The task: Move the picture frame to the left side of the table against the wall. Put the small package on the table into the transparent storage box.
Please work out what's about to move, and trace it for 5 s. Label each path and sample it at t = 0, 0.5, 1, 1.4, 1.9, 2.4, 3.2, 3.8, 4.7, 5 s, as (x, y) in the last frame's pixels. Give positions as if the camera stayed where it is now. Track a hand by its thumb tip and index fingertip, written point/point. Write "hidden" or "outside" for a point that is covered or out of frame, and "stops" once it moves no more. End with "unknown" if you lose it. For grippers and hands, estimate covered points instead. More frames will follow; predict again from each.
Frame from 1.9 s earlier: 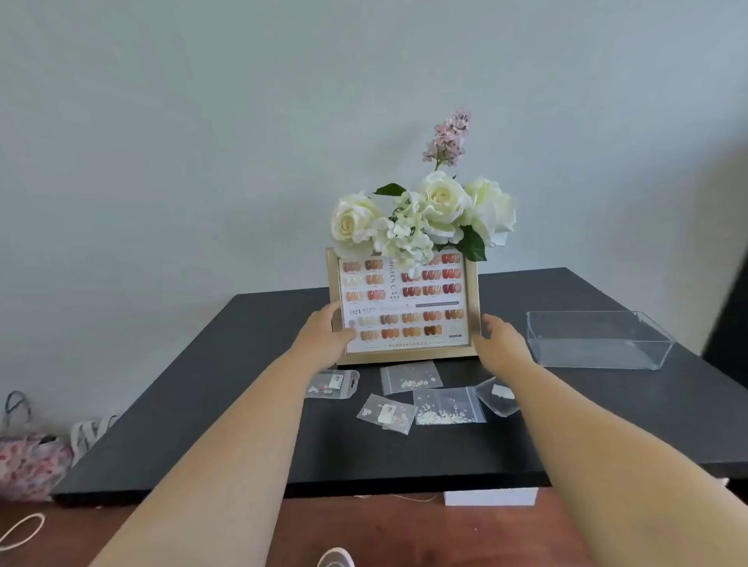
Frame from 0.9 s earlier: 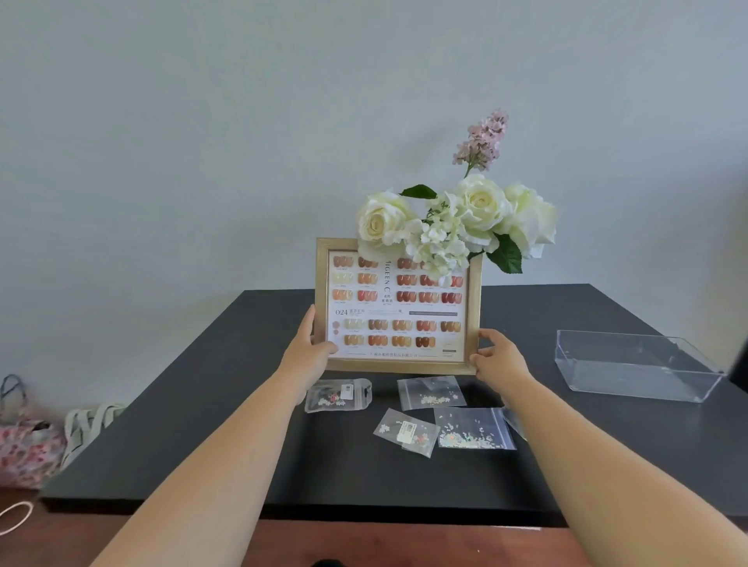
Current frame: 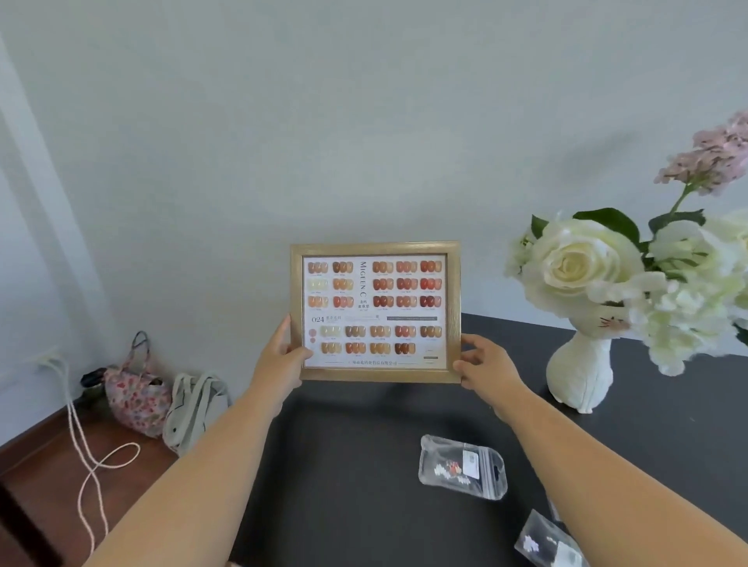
gold picture frame with nail color chart: (375, 312) (391, 282) (406, 272) (411, 277) (412, 278) (414, 285) stops
rounded clear pouch of colorful charms: (462, 468) (462, 468) (462, 468) (462, 468) (462, 468) (462, 468) (463, 466) (579, 463) outside outside
clear zip bag of white beads: hidden hidden hidden hidden hidden hidden (580, 494) (648, 467) outside outside
left hand: (315, 347)/(297, 313) (343, 306)/(340, 294) (360, 292)/(357, 279) (366, 305)/(352, 285) (370, 318)/(345, 294) (393, 347)/(377, 311) (489, 493)/(469, 438) (564, 460)/(586, 453) outside outside
right hand: (454, 362)/(456, 337) (450, 329)/(452, 309) (456, 318)/(461, 302) (464, 324)/(467, 308) (467, 330)/(470, 314) (471, 353)/(466, 336) (577, 479)/(570, 446) (683, 486)/(692, 482) outside outside

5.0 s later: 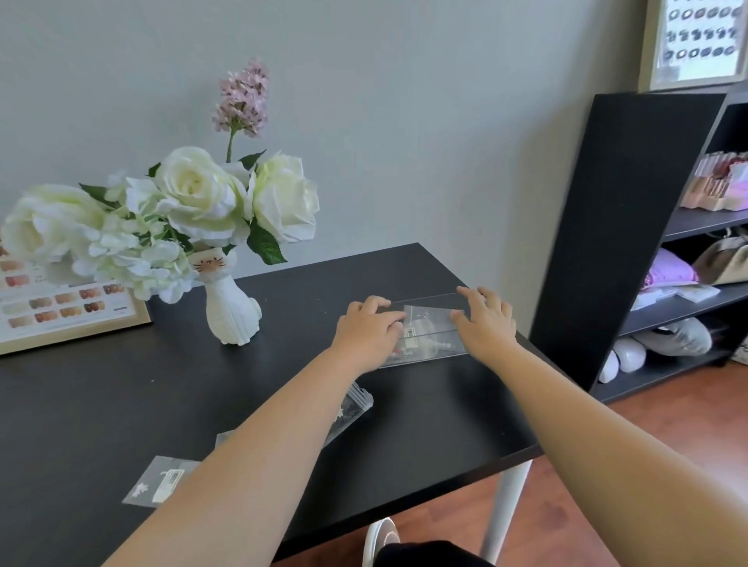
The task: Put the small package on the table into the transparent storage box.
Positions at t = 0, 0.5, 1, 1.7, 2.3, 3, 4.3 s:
small clear packet with barcode label: (160, 483) (160, 483) (160, 483) (160, 483) hidden hidden (175, 481)
clear zip bag of glittery sequins: (226, 440) (226, 440) (226, 440) (254, 445) (288, 412) (390, 304) (406, 346)
rounded clear pouch with white label: (352, 408) (352, 408) (352, 408) (351, 383) (386, 313) (414, 342) hidden
left hand: (395, 318)/(403, 313) (395, 322)/(391, 306) (299, 402)/(297, 362) (265, 463)/(261, 400) (286, 423)/(291, 405) (365, 304)/(373, 286) (172, 526)/(186, 456)
right hand: (458, 311)/(459, 290) (466, 309)/(455, 294) (371, 371)/(348, 355) (352, 386)/(326, 377) (407, 308)/(381, 296) (443, 311)/(423, 303) (447, 324)/(433, 324)

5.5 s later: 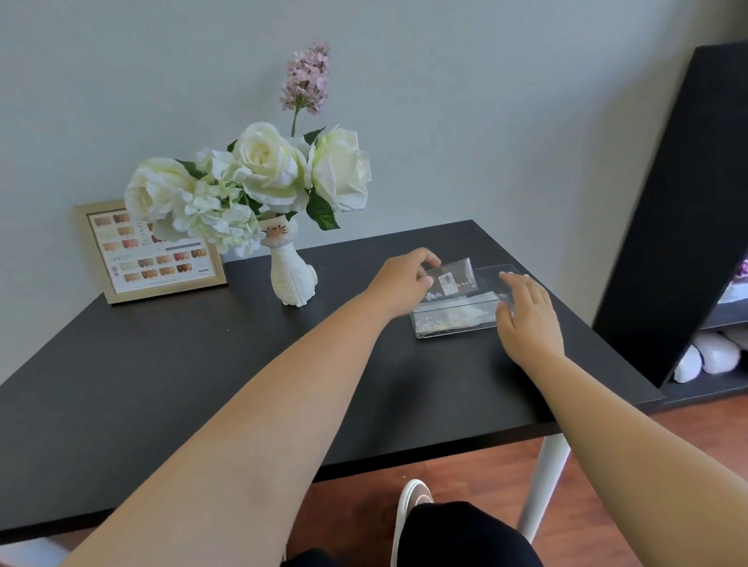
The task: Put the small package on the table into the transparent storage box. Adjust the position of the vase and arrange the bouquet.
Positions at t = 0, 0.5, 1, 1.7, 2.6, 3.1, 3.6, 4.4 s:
small clear packet with barcode label: (449, 281) (486, 294) (466, 309) hidden hidden hidden hidden hidden
white cat-shaped vase: (291, 270) (291, 270) (291, 270) (291, 270) (291, 270) (286, 265) (286, 256) (265, 245)
bouquet of white roses and pink lilac: (250, 181) (250, 181) (250, 181) (250, 181) (250, 181) (234, 186) (242, 174) (203, 160)
left hand: (427, 276)/(438, 268) (479, 285)/(475, 289) (429, 298)/(421, 281) (336, 327)/(331, 308) (282, 309)/(273, 286) (285, 289)/(280, 268) (285, 274)/(279, 259) (225, 233)/(221, 225)
right hand: (506, 304)/(504, 276) (518, 314)/(511, 274) (513, 314)/(509, 282) (459, 337)/(438, 324) (320, 288)/(321, 269) (308, 282)/(308, 264) (305, 269)/(310, 252) (298, 202)/(303, 199)

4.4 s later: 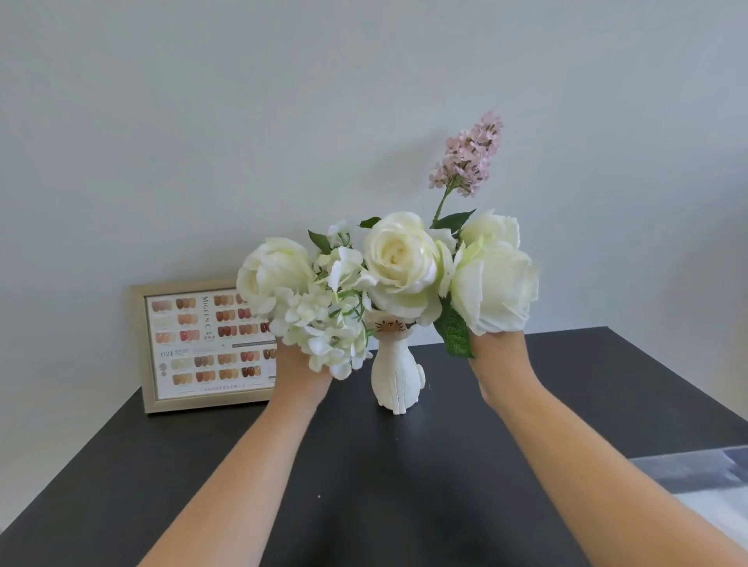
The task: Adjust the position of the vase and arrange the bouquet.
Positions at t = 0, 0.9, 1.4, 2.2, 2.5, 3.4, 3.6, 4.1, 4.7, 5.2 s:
bouquet of white roses and pink lilac: (392, 278) (390, 261) (391, 262) (402, 259) (395, 254) (396, 258) (396, 258) (392, 259) (388, 256) (386, 255)
left hand: (330, 343)/(329, 333) (312, 254)/(312, 240) (353, 313)/(357, 265) (407, 310)/(406, 273) (392, 308)/(390, 287) (369, 259)/(357, 234) (362, 255)/(354, 234) (336, 233)/(344, 219) (370, 272)/(371, 239) (378, 270)/(382, 241)
right hand: (457, 319)/(459, 313) (426, 246)/(436, 206) (409, 222)/(396, 214) (452, 262)/(466, 226) (437, 233)/(449, 206) (431, 252)/(433, 232) (431, 256)/(432, 232) (448, 184)/(446, 193) (394, 198)/(396, 204) (387, 226)/(395, 227)

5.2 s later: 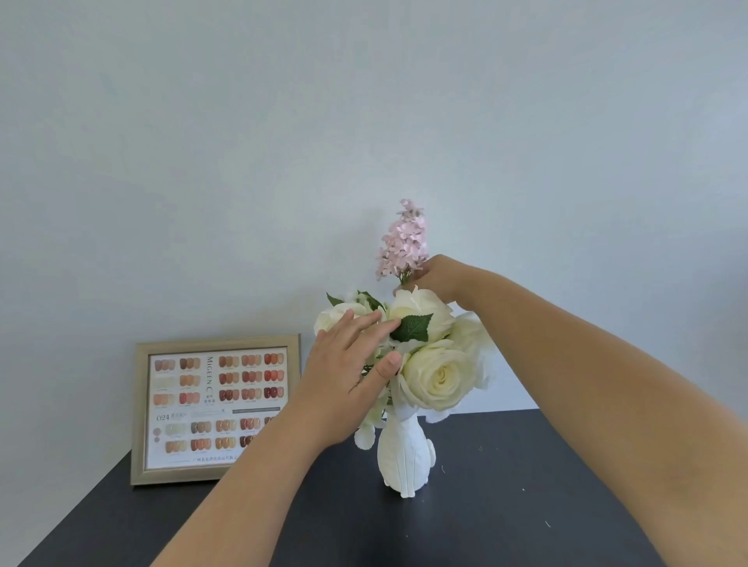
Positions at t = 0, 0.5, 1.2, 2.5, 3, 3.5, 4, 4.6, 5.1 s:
left hand: (393, 350)/(397, 316) (390, 357)/(397, 323) (326, 310)/(323, 277) (361, 366)/(341, 338) (363, 365)/(361, 339) (388, 369)/(385, 367) (385, 375)/(383, 340) (371, 365)/(376, 343) (339, 326)/(344, 310)
right hand: (400, 294)/(408, 294) (402, 298)/(405, 300) (419, 292)/(423, 306) (451, 318)/(445, 291) (423, 323)/(410, 293) (428, 328)/(420, 315) (431, 402)/(421, 356) (470, 326)/(457, 317) (463, 316)/(458, 300)

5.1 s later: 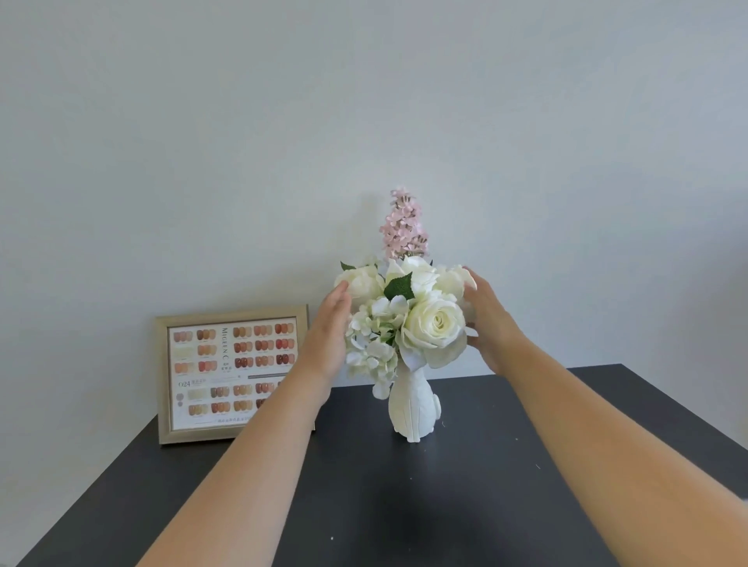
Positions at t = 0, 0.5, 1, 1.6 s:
white cat-shaped vase: (413, 402) (413, 402) (400, 391) (396, 386)
bouquet of white roses and pink lilac: (404, 307) (403, 302) (391, 298) (387, 295)
left hand: (345, 291)/(349, 278) (376, 386)/(377, 384) stops
right hand: (460, 280)/(455, 267) (429, 407)/(425, 385) (411, 409)/(417, 374) (403, 416)/(415, 374)

